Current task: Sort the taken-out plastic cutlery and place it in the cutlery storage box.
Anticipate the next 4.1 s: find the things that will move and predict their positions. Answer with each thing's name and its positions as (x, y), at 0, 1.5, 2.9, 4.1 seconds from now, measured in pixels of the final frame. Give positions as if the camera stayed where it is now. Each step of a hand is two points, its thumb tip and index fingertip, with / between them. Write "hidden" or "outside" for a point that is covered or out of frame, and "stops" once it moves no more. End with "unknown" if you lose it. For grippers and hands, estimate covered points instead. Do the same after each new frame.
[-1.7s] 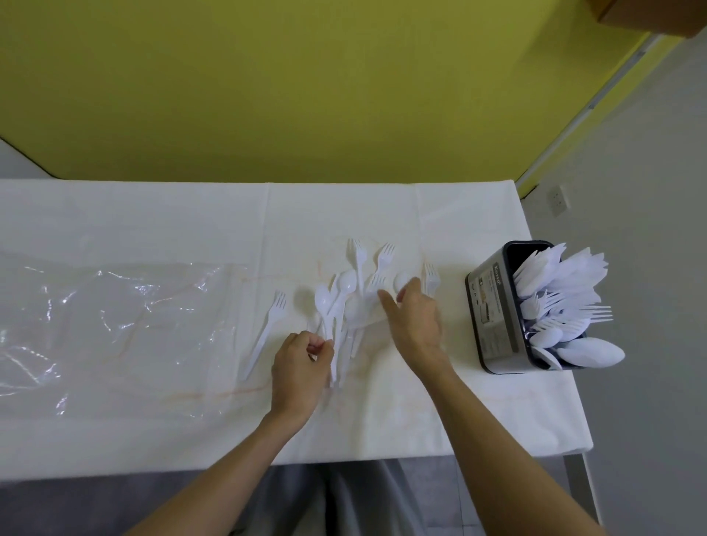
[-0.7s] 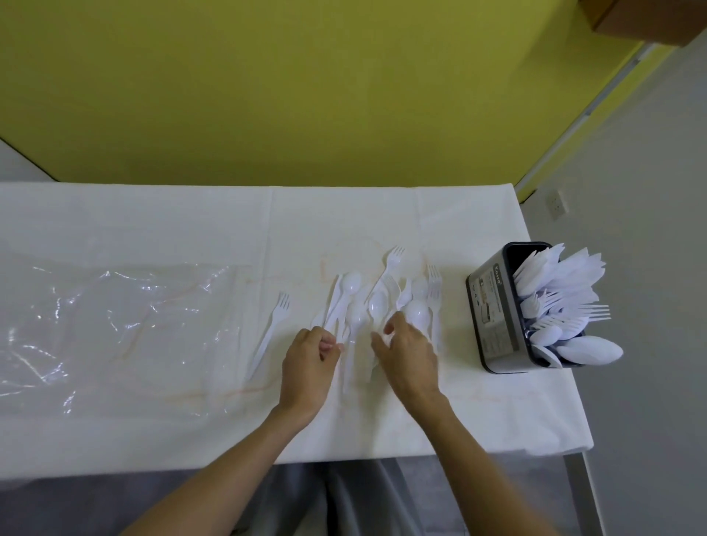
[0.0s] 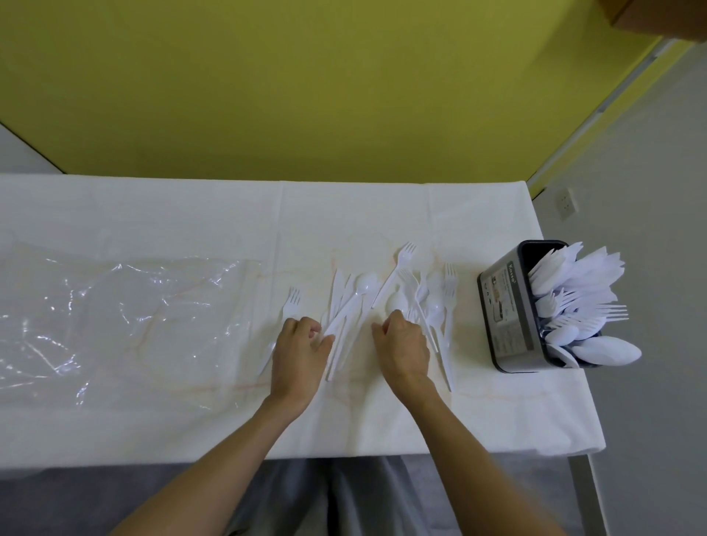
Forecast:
bunch of white plastic knives: (335, 300) (320, 315) (293, 320) (415, 257)
bunch of white plastic knives: (351, 329) (348, 319) (334, 323) (668, 244)
left hand: (328, 336)/(321, 333) (318, 340)/(307, 348) (291, 351)/(283, 355) (430, 283)/(435, 281)
right hand: (381, 321)/(387, 328) (345, 332)/(352, 342) (335, 323)/(345, 327) (620, 243)/(622, 253)

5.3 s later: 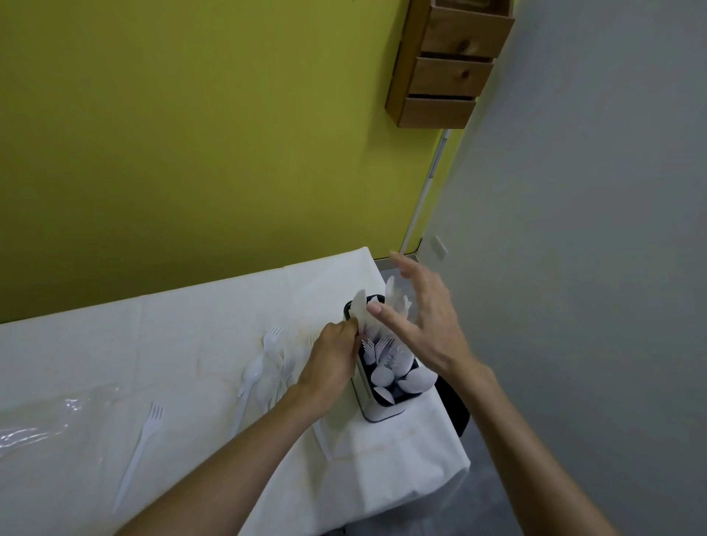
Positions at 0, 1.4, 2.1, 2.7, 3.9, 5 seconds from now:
white plastic fork: (140, 451) (141, 439) (235, 389) (238, 360) (241, 364) (251, 352)
bunch of white plastic forks: hidden hidden (305, 372) (302, 376) (333, 375) (320, 371)
left hand: (353, 330)/(355, 335) (146, 456)/(135, 447) (240, 407)/(233, 408) (240, 369)/(236, 367) (240, 376)/(226, 381) (268, 367)/(251, 376)
right hand: (372, 301)/(386, 259) (262, 380)/(255, 367) (284, 417)/(292, 398) (287, 407)/(288, 417) (325, 395)/(327, 398) (313, 379)/(322, 379)

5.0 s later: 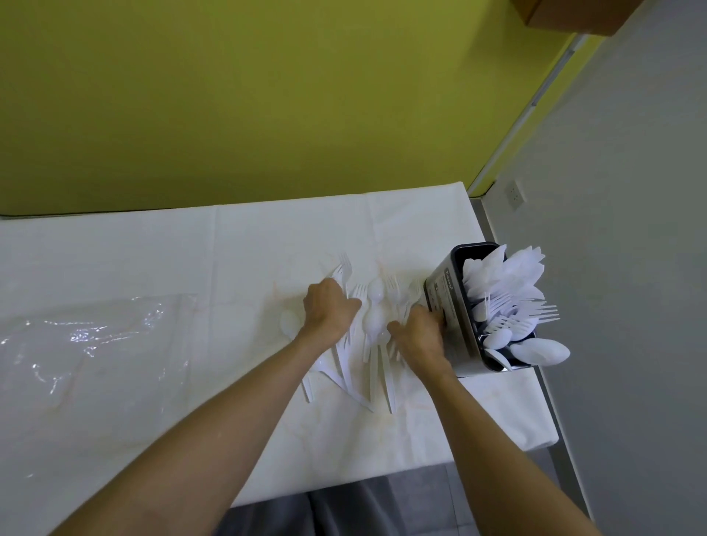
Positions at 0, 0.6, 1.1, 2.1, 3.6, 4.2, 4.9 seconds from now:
white plastic fork: (337, 285) (333, 279) (351, 304) (341, 317) (470, 286) (478, 294) hidden
bunch of white plastic forks: (403, 315) (410, 322) (407, 328) (394, 328) (533, 289) (544, 310) hidden
left hand: (351, 303)/(337, 310) (334, 291)/(321, 295) (364, 321)/(349, 321) (345, 324)/(330, 325) (496, 305)/(490, 308) (498, 317)/(499, 311) (401, 341)/(405, 315)
right hand: (395, 322)/(403, 324) (399, 341)/(401, 343) (401, 346)/(406, 348) (403, 343)/(415, 332) (506, 304)/(516, 296) (535, 320)/(551, 266) (485, 336)/(485, 290)

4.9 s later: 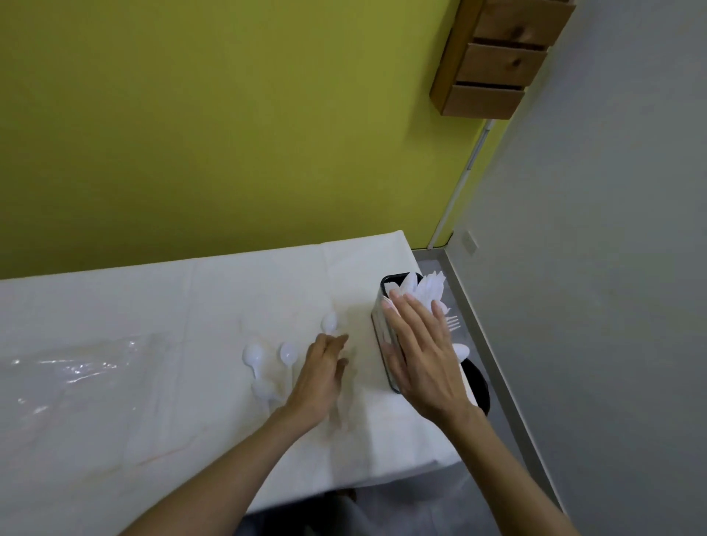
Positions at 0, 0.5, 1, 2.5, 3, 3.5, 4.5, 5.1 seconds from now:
bunch of white plastic spoons: (268, 370) (268, 370) (255, 363) (220, 378) (287, 315) (384, 325) (417, 342) hidden
bunch of white plastic spoons: (330, 337) (327, 356) (333, 333) (300, 373) (340, 344) (479, 343) (455, 324) (489, 329)
left hand: (343, 357)/(346, 336) (288, 392)/(264, 423) (255, 375)/(247, 396) (213, 410)/(212, 407) (307, 340)/(303, 351) (406, 338)/(404, 355) (426, 372)/(416, 342) (425, 375)/(412, 340)
right hand: (388, 335)/(387, 300) (320, 375)/(341, 365) (319, 333)/(339, 335) (315, 379)/(316, 369) (338, 357)/(357, 375) (453, 340)/(450, 341) (437, 332)/(447, 328) (457, 336)/(472, 339)

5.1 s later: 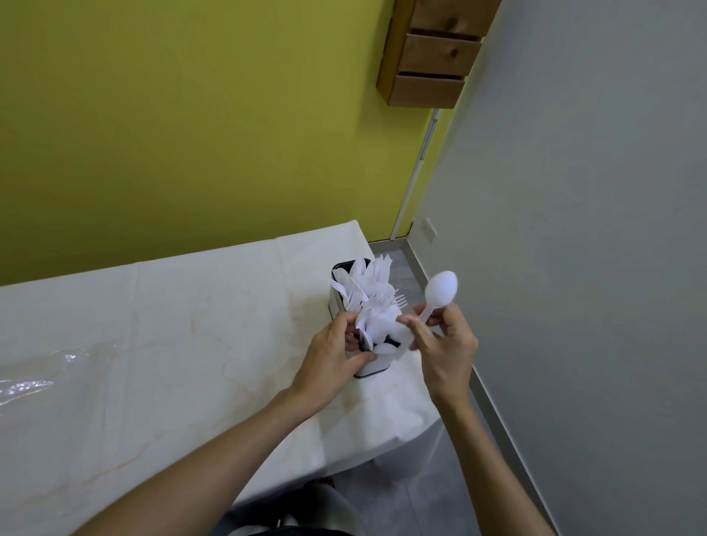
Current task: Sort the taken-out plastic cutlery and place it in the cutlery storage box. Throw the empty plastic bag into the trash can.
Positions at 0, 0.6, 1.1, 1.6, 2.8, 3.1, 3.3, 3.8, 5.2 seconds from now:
metal cutlery storage box: (361, 320) (361, 320) (363, 320) (250, 275) (226, 275) stops
clear plastic bag: (57, 412) (57, 412) (57, 412) (57, 412) (122, 411) (189, 392) (203, 390) (138, 418) (483, 294)
bunch of white plastic spoons: (431, 304) (378, 324) hidden hidden hidden hidden hidden hidden hidden
left hand: (376, 355)/(362, 323) (355, 362)/(354, 330) (331, 271)/(342, 271) (185, 260)/(191, 278) (208, 391)/(199, 365) (190, 383)/(171, 353) (205, 391)/(181, 360) (82, 420)/(64, 400) (476, 279)/(479, 280)
right hand: (402, 313)/(416, 315) (377, 345)/(393, 307) (349, 360)/(378, 344) (290, 278)/(289, 256) (263, 367)/(264, 374) (301, 374)/(301, 376) (303, 374)/(306, 375) (173, 395)/(174, 352) (488, 304)/(488, 296)

